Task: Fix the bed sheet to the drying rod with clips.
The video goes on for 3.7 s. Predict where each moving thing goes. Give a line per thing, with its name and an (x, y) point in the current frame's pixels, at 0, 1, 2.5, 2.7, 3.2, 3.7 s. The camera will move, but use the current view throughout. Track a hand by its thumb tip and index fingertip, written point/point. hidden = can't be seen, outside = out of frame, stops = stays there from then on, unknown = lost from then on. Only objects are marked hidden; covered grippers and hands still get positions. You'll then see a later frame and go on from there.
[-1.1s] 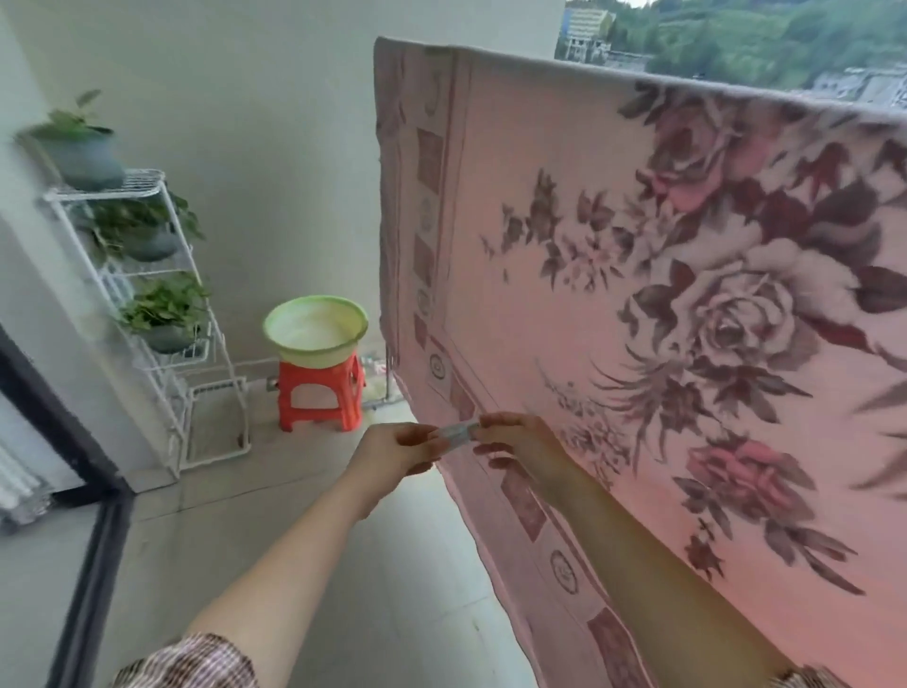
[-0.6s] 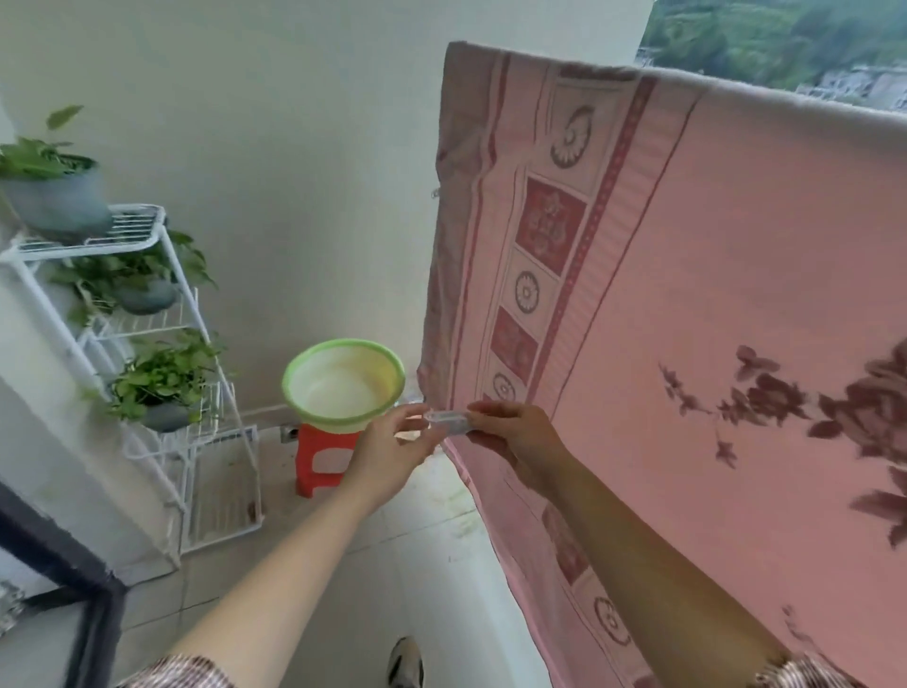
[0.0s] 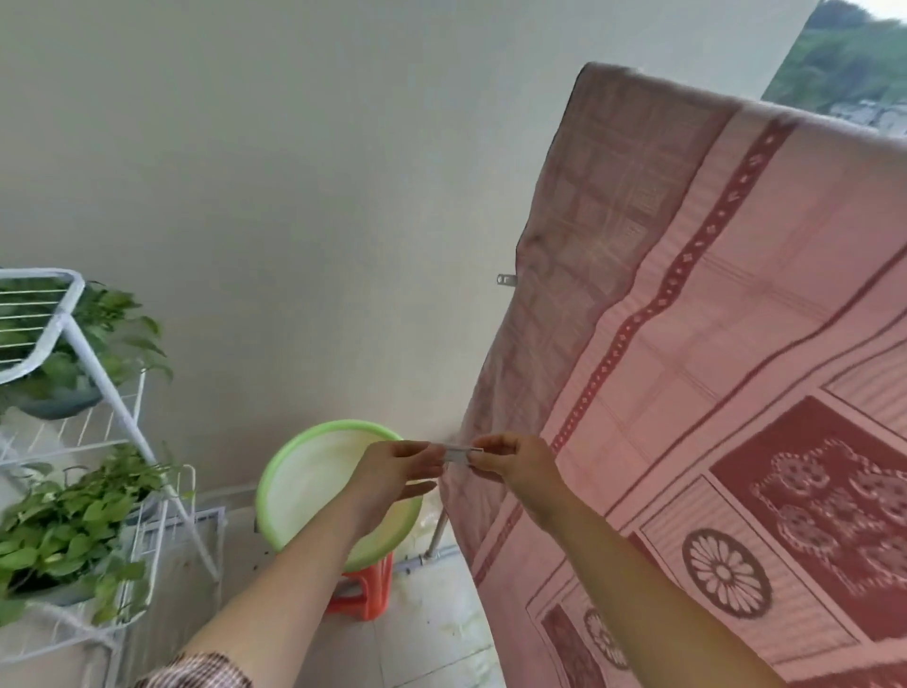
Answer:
silver metal clothes clip: (456, 452) (457, 353) (479, 355) (479, 355) (477, 368) (480, 377)
pink floral bed sheet: (694, 383) (564, 379) (524, 362) (526, 362) (527, 366) (532, 369)
left hand: (442, 448)/(445, 452) (447, 348)/(452, 351) (468, 350)/(473, 348) (471, 352)/(474, 346) (473, 359)/(477, 358) (470, 370)/(479, 367)
right hand: (470, 459)/(470, 447) (491, 357)/(498, 357) (494, 334)/(482, 331) (493, 331)/(482, 330) (490, 338)/(480, 334) (491, 337)/(482, 338)

